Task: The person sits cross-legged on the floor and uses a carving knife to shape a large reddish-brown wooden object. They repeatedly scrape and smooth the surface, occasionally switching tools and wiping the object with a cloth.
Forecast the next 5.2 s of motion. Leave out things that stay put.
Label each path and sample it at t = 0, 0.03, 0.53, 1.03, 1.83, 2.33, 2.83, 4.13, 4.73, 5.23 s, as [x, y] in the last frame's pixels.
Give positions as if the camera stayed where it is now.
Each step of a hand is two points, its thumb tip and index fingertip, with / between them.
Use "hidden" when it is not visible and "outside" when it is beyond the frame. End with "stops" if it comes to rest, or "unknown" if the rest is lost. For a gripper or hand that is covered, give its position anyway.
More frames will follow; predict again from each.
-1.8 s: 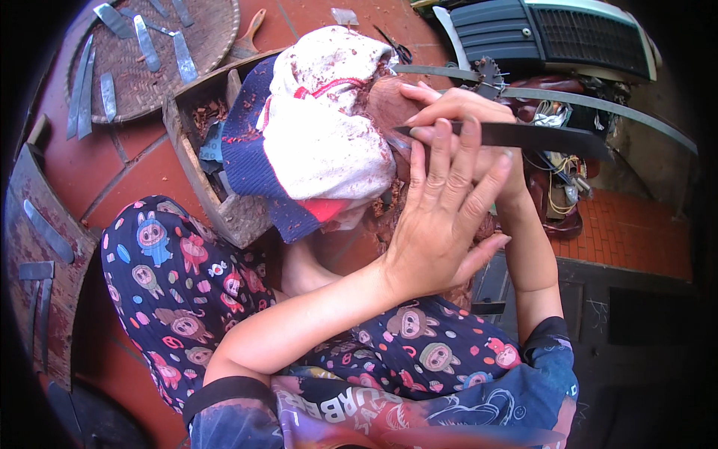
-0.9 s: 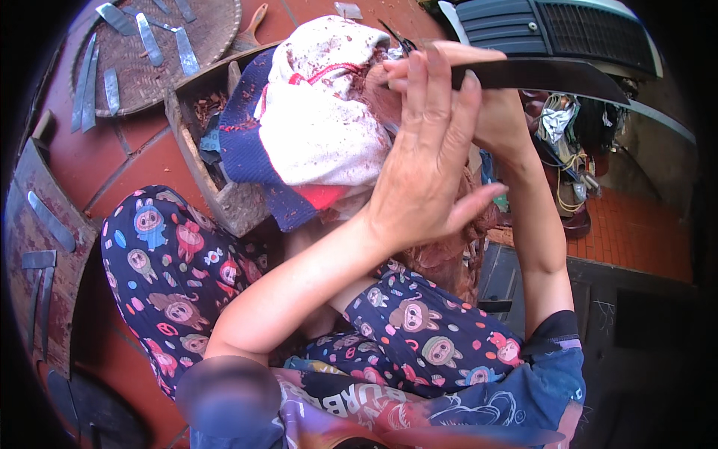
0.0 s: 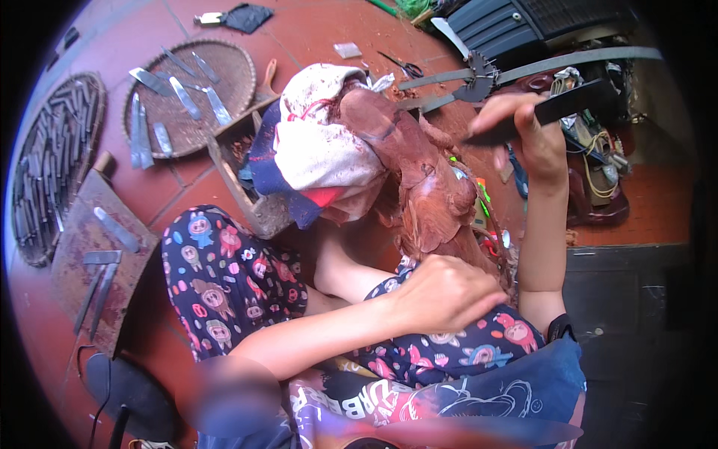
wide dark steel scraper blade: [541, 113] [541, 120] [272, 286] [127, 166] [181, 130] stops
long tapered steel scraper blade: [145, 138] [145, 138] [145, 138] [145, 138] [145, 138] [144, 123] outside [361, 77] [365, 65] [402, 87]
left hand: [495, 303]/[495, 285] [491, 293]/[480, 282] [258, 306]/[249, 297] [141, 194]/[139, 199] [125, 149]/[113, 163] [148, 147]/[152, 155] [363, 89]/[367, 91] [357, 105]/[350, 95] [353, 96]/[344, 74] [390, 129]/[374, 114]
right hand: [525, 110]/[475, 126] [533, 127]/[481, 147] [355, 321]/[335, 278] [380, 299]/[367, 276] [382, 313]/[366, 286] [397, 309]/[379, 284] outside [313, 21]/[348, 75] outside/[316, 46] [357, 3]/[336, 55]

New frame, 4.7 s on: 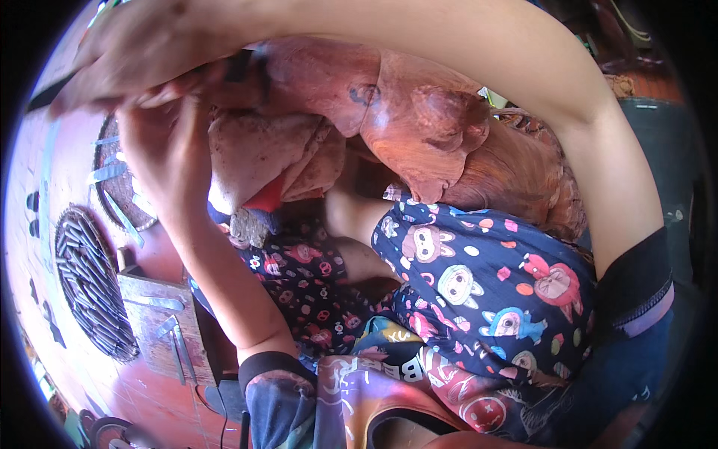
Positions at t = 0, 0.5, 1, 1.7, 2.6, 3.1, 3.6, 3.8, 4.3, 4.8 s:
long tapered steel scraper blade: [151, 81] [208, 52] [141, 48] [183, 57] [188, 67] [130, 113] outside outside [66, 208] [128, 168]
left hand: [213, 80]/[185, 72] [284, 75]/[257, 71] [264, 65]/[250, 67] [276, 67]/[250, 74] [263, 88]/[256, 74] [242, 102]/[232, 79] [360, 141]/[346, 78] [215, 98]/[216, 62] [192, 116]/[158, 96] [228, 94]/[212, 68]
right hand: [46, 125]/[106, 125] [67, 86]/[135, 95] unknown

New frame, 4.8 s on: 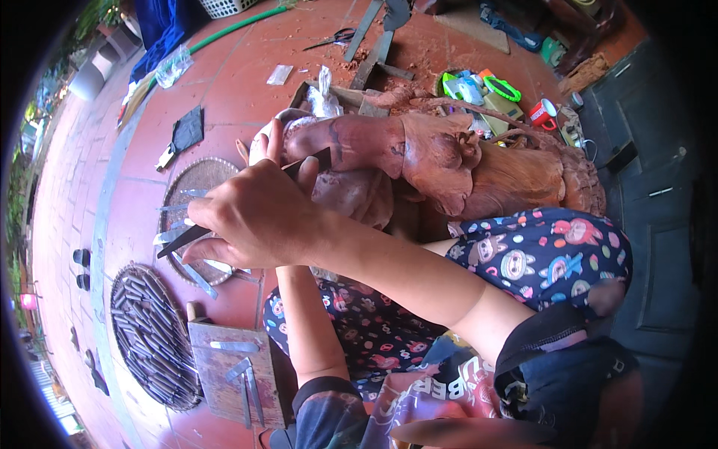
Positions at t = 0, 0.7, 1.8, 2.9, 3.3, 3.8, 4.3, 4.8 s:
long tapered steel scraper blade: [241, 204] [275, 170] [221, 166] [281, 198] [274, 183] [264, 210] [241, 194] [268, 185]
left hand: [303, 159]/[287, 141] [323, 186]/[306, 168] [297, 160]/[276, 142] [313, 165]/[291, 142] [306, 161]/[284, 138] [309, 173]/[287, 148] [297, 163]/[273, 138] [316, 147]/[293, 119]
right hand: [191, 260]/[217, 224] [242, 189]/[254, 180] [218, 184]/[227, 174] [249, 210]/[260, 201] [242, 208]/[252, 198] [244, 217]/[253, 209] [224, 224]/[230, 211] [241, 203]/[247, 194]

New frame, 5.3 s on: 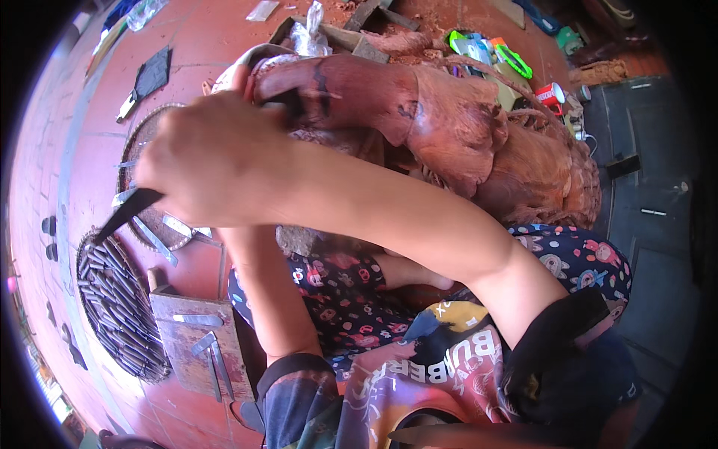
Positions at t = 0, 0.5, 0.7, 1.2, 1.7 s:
long tapered steel scraper blade: [193, 163] [205, 138] [235, 148] [196, 135] [191, 162]
left hand: [279, 102]/[251, 67] [290, 104]/[260, 68] [303, 117]/[273, 78] [291, 95]/[261, 58] [292, 92]/[260, 54]
right hand: [185, 186]/[189, 168] [180, 177]/[183, 161] [191, 180]/[199, 161] [168, 180]/[181, 156] [174, 189]/[190, 167]

